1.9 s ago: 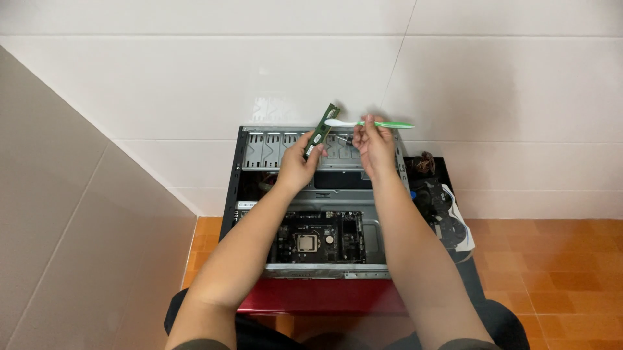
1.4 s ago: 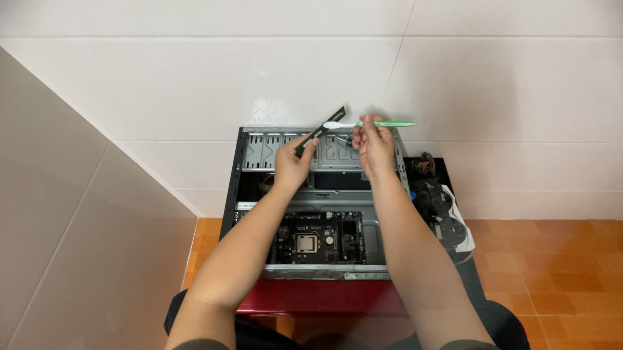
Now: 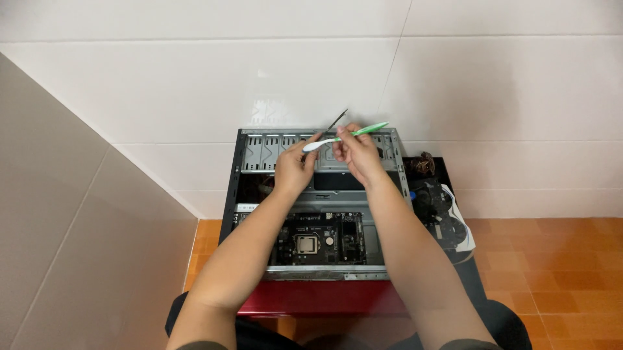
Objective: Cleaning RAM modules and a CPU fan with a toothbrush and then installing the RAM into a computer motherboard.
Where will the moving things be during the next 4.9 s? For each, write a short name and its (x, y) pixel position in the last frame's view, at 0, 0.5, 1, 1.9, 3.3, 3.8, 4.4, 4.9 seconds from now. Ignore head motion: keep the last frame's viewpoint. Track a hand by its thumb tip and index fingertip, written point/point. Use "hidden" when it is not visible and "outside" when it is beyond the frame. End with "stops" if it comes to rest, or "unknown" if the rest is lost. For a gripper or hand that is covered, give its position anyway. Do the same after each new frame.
green and white toothbrush: (347, 135) (353, 132) (364, 127) (372, 126) (362, 130) (343, 139) (345, 136) (355, 131)
left hand: (316, 148)/(321, 137) (316, 146)/(320, 149) (315, 145)/(319, 138) (316, 146)/(320, 141) (310, 146)/(316, 137) (311, 148)/(317, 136) (313, 147)/(318, 140) (312, 146)/(314, 140)
right hand: (339, 126)/(342, 136) (349, 122)/(350, 131) (362, 118)/(362, 125) (370, 116)/(368, 123) (359, 118)/(358, 126) (338, 129)/(339, 136) (339, 127)/(340, 134) (352, 120)/(352, 127)

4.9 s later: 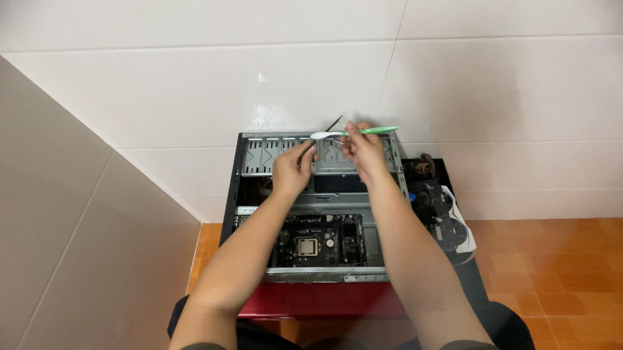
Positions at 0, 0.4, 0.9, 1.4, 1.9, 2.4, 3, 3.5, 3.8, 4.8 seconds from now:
green and white toothbrush: (354, 132) (360, 131) (374, 127) (378, 126) (374, 127) (373, 128) (354, 133) (363, 130) stops
right hand: (351, 122)/(351, 128) (358, 119)/(358, 126) (373, 115)/(373, 123) (378, 114)/(375, 121) (374, 114)/(372, 122) (372, 116)/(369, 124) (351, 122)/(350, 130) (363, 118)/(362, 125) stops

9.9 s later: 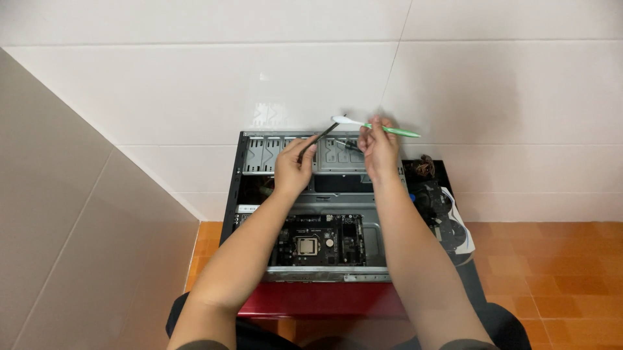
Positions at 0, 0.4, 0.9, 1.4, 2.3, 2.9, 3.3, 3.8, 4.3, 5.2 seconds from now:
green RAM stick: (321, 135) (315, 131) (313, 130) (312, 126) (307, 125) (311, 126) (313, 127) (312, 129) (318, 132) (320, 132)
green and white toothbrush: (376, 126) (382, 125) (367, 129) (357, 133) (360, 129) (357, 134) (352, 137) (348, 140) (359, 132) (363, 128)
left hand: (312, 145)/(319, 138) (304, 139)/(314, 145) (300, 138)/(310, 147) (308, 141)/(307, 135) (308, 137)/(304, 132) (309, 138)/(308, 134) (306, 138)/(308, 134) (305, 139)/(308, 135) (309, 142)/(309, 138) (312, 142)/(311, 138)
right hand: (378, 115)/(375, 121) (385, 114)/(381, 120) (369, 117)/(366, 123) (355, 123)/(351, 131) (358, 120)/(352, 127) (357, 125)/(354, 133) (349, 127)/(347, 134) (343, 133)/(342, 139) (357, 124)/(354, 128) (364, 119)/(360, 125)

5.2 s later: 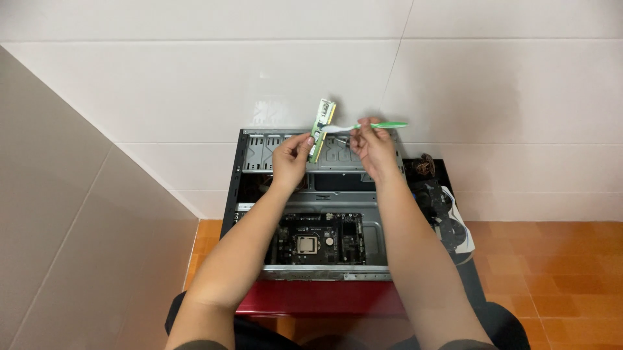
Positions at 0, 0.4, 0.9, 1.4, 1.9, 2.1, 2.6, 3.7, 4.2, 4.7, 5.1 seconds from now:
green and white toothbrush: (364, 126) (366, 126) (374, 124) (367, 127) (356, 131) (367, 126) (373, 123) (349, 134) (348, 135) (357, 130) (355, 130)
left hand: (313, 140)/(312, 136) (315, 142)/(315, 138) (315, 143)/(316, 141) (315, 144)/(316, 142) (313, 142)/(320, 142) (308, 142)/(316, 143) (308, 144)/(315, 145) (322, 156)/(315, 145) (324, 156)/(316, 145) (325, 155)/(316, 145) (320, 149)/(316, 147)
right hand: (365, 118)/(362, 123) (366, 116)/(365, 122) (377, 114)/(371, 120) (369, 116)/(363, 123) (352, 124)/(352, 130) (366, 116)/(363, 121) (374, 114)/(369, 119) (341, 128)/(341, 131) (340, 128)/(339, 133) (350, 124)/(349, 127) (346, 124)/(347, 128)

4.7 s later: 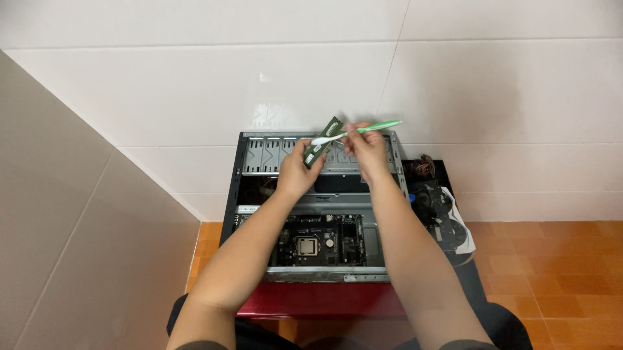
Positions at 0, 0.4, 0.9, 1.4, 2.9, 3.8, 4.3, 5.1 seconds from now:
green and white toothbrush: (356, 131) (354, 131) (365, 128) (372, 127) (354, 133) (343, 138) stops
right hand: (349, 125)/(348, 127) (345, 125)/(346, 129) (361, 119)/(359, 122) (369, 117)/(367, 123) (348, 123)/(347, 129) (339, 129)/(338, 135) stops

